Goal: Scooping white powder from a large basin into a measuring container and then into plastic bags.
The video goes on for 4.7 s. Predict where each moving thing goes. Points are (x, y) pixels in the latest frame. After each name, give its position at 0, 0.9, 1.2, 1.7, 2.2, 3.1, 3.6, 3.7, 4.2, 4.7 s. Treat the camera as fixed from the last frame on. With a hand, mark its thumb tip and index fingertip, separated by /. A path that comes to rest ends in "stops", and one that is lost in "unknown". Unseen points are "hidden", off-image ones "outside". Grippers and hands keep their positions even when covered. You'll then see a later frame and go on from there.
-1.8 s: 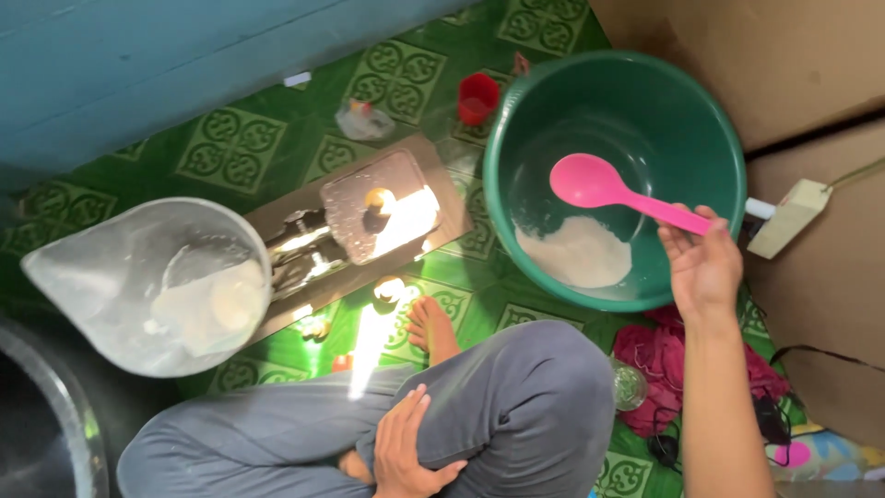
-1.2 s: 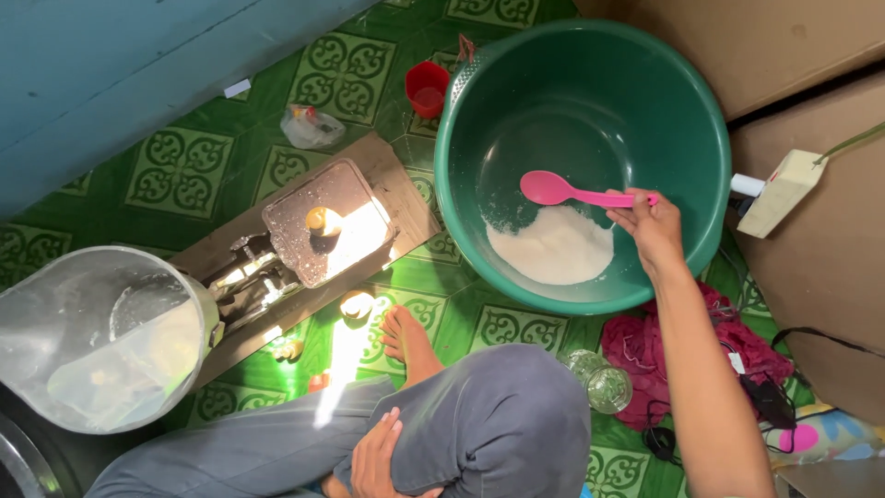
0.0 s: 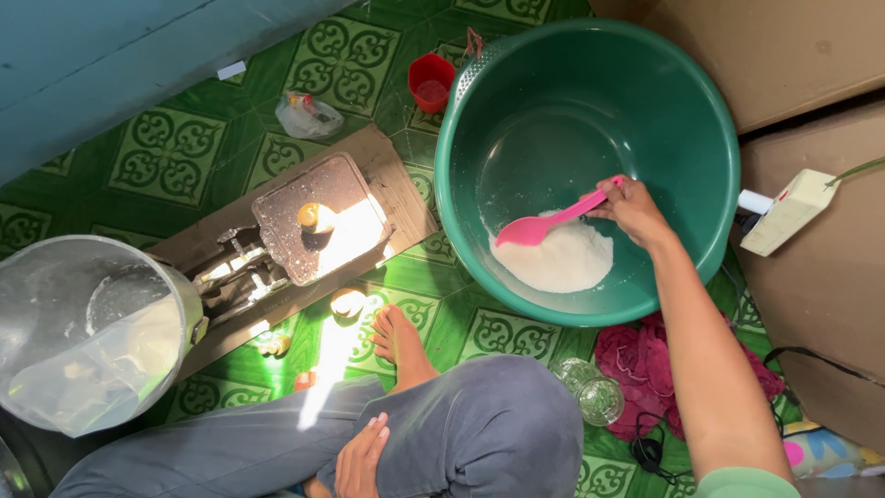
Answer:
pink plastic spoon: (556, 220) (585, 211) (588, 210) (564, 215) (385, 291) (148, 415) (108, 433) (106, 431) (81, 446) (88, 438)
left hand: (391, 452)/(391, 432) (436, 485)/(387, 426) (434, 487)/(385, 428) (430, 490)/(378, 433) outside/(363, 445) outside/(343, 459) outside/(344, 459) outside/(345, 458) outside/(342, 453) outside/(339, 455)
right hand: (605, 185)/(597, 190) (657, 203)/(648, 204) (675, 198)/(663, 203) (691, 198)/(664, 195) (520, 290)/(472, 274) (220, 427)/(202, 393) (163, 449)/(159, 413) (164, 446)/(157, 412) (132, 467)/(130, 432) (132, 455)/(134, 416)

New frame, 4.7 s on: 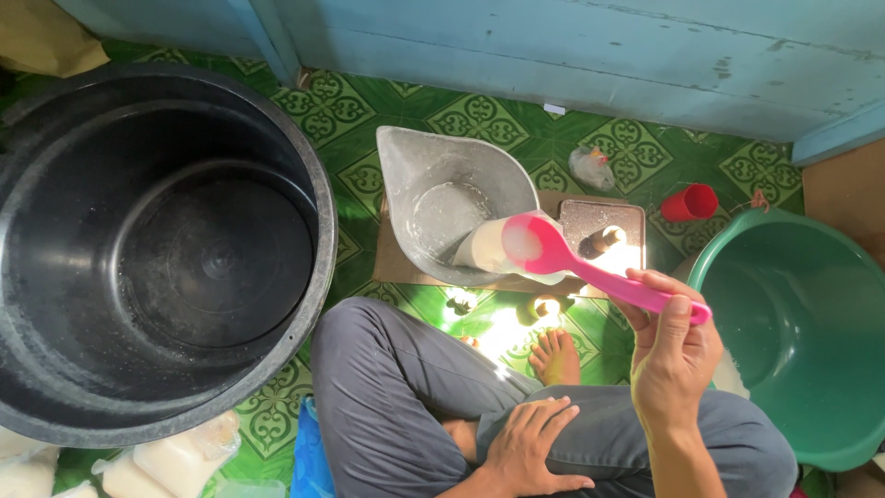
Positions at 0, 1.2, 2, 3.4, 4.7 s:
pink plastic spoon: (585, 270) (556, 260) (549, 256) (550, 274) (815, 290)
right hand: (680, 300)/(651, 278) (617, 278)/(603, 257) (607, 275)/(598, 257) (577, 292)/(575, 277) outside

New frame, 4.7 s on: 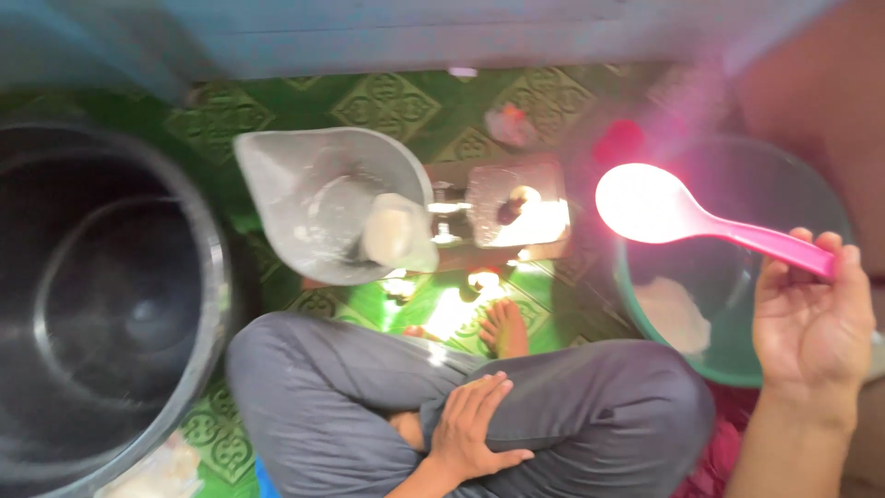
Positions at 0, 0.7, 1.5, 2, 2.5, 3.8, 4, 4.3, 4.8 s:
pink plastic spoon: (708, 224) (741, 284) (720, 294) (703, 300) (708, 299) (750, 275) (756, 267) (742, 252) (628, 234)
left hand: (532, 448)/(507, 382) (552, 445)/(524, 376) (549, 450)/(518, 383) (546, 454)/(516, 386) (546, 452)/(517, 384) (556, 450)/(527, 381) (554, 447)/(526, 381) (550, 447)/(523, 380) (538, 445)/(514, 379)
right hand: (855, 253)/(831, 243) (815, 309)/(792, 303) (792, 305)/(774, 306) (760, 308)/(741, 314) (769, 307)/(751, 312) (844, 295)/(814, 291) (862, 289)/(831, 280) (870, 282)/(832, 268) (767, 247)/(726, 230)

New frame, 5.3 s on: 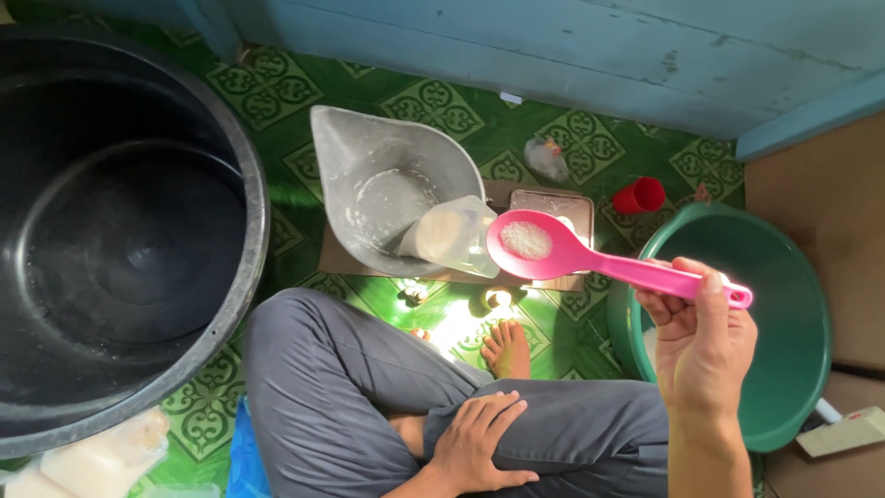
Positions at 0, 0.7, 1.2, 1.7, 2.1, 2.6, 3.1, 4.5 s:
pink plastic spoon: (600, 263) (553, 255) (535, 248) (521, 247) (490, 267) (561, 257) (742, 276) (741, 366)
left hand: (535, 474)/(523, 401) (530, 473)/(520, 402) (530, 472)/(520, 400) (529, 471)/(518, 401) (528, 471)/(516, 400) (533, 471)/(522, 399) (550, 471)/(536, 400) (579, 483)/(558, 409)
right hand: (714, 279)/(680, 264) (653, 263)/(625, 249) (625, 256)/(600, 243) (585, 254)/(571, 242) (513, 288)/(511, 271) (636, 277)/(628, 257) (875, 328)/(842, 304) (789, 407)/(770, 386)

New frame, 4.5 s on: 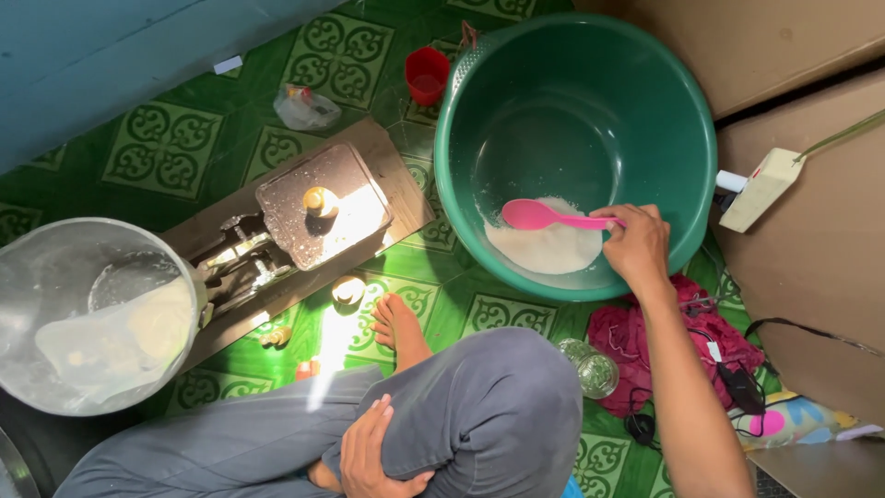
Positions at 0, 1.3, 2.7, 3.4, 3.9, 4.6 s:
pink plastic spoon: (560, 219) (563, 224) (513, 215) (162, 380) (89, 401) (26, 437)
left hand: (439, 466)/(389, 409) (438, 468)/(388, 412) (427, 471)/(376, 418) outside/(342, 440) outside/(335, 439) outside/(329, 440)
right hand: (618, 231)/(593, 220) (626, 230)/(605, 217) (562, 233)/(569, 204) (221, 386)/(188, 358) (141, 402)/(92, 386) (64, 430)/(28, 417)

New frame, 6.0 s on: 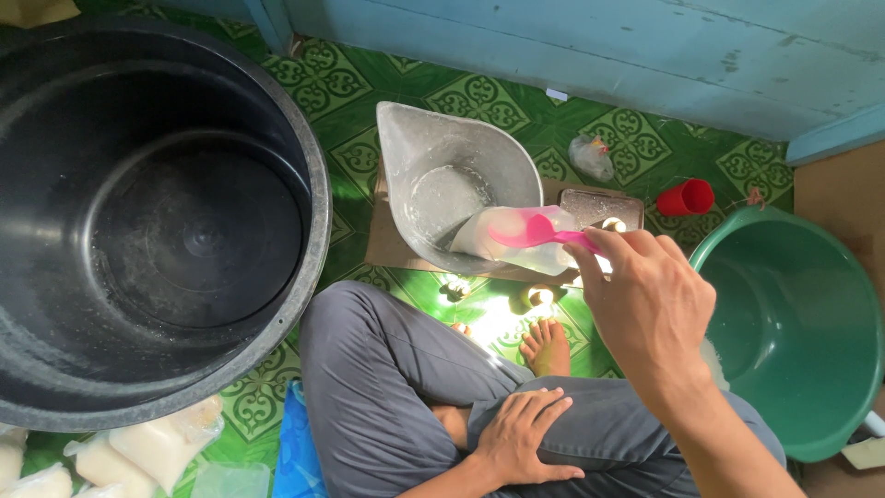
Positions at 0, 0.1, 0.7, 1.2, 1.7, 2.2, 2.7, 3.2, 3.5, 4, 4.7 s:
pink plastic spoon: (553, 235) (553, 235) (556, 249) (612, 254) (738, 286) (826, 337) (786, 368) (761, 366) (743, 369) (724, 375) (834, 375)
left hand: (581, 470)/(568, 398) (580, 470)/(568, 398) (581, 472)/(568, 400) (586, 473)/(572, 400) (596, 473)/(582, 404) (605, 480)/(590, 409) (609, 485)/(588, 410) (603, 482)/(579, 417) (593, 456)/(580, 420) (601, 487)/(578, 414) (609, 488)/(593, 413)
right hand: (580, 241)/(593, 234) (580, 242)/(591, 234) (588, 262)/(579, 243) (654, 271)/(654, 256) (784, 323)/(824, 292) (873, 376)/(873, 362) (816, 402)/(812, 390) (791, 403)/(784, 387) (782, 406)/(768, 388) (763, 412)/(752, 396) (850, 412)/(867, 395)

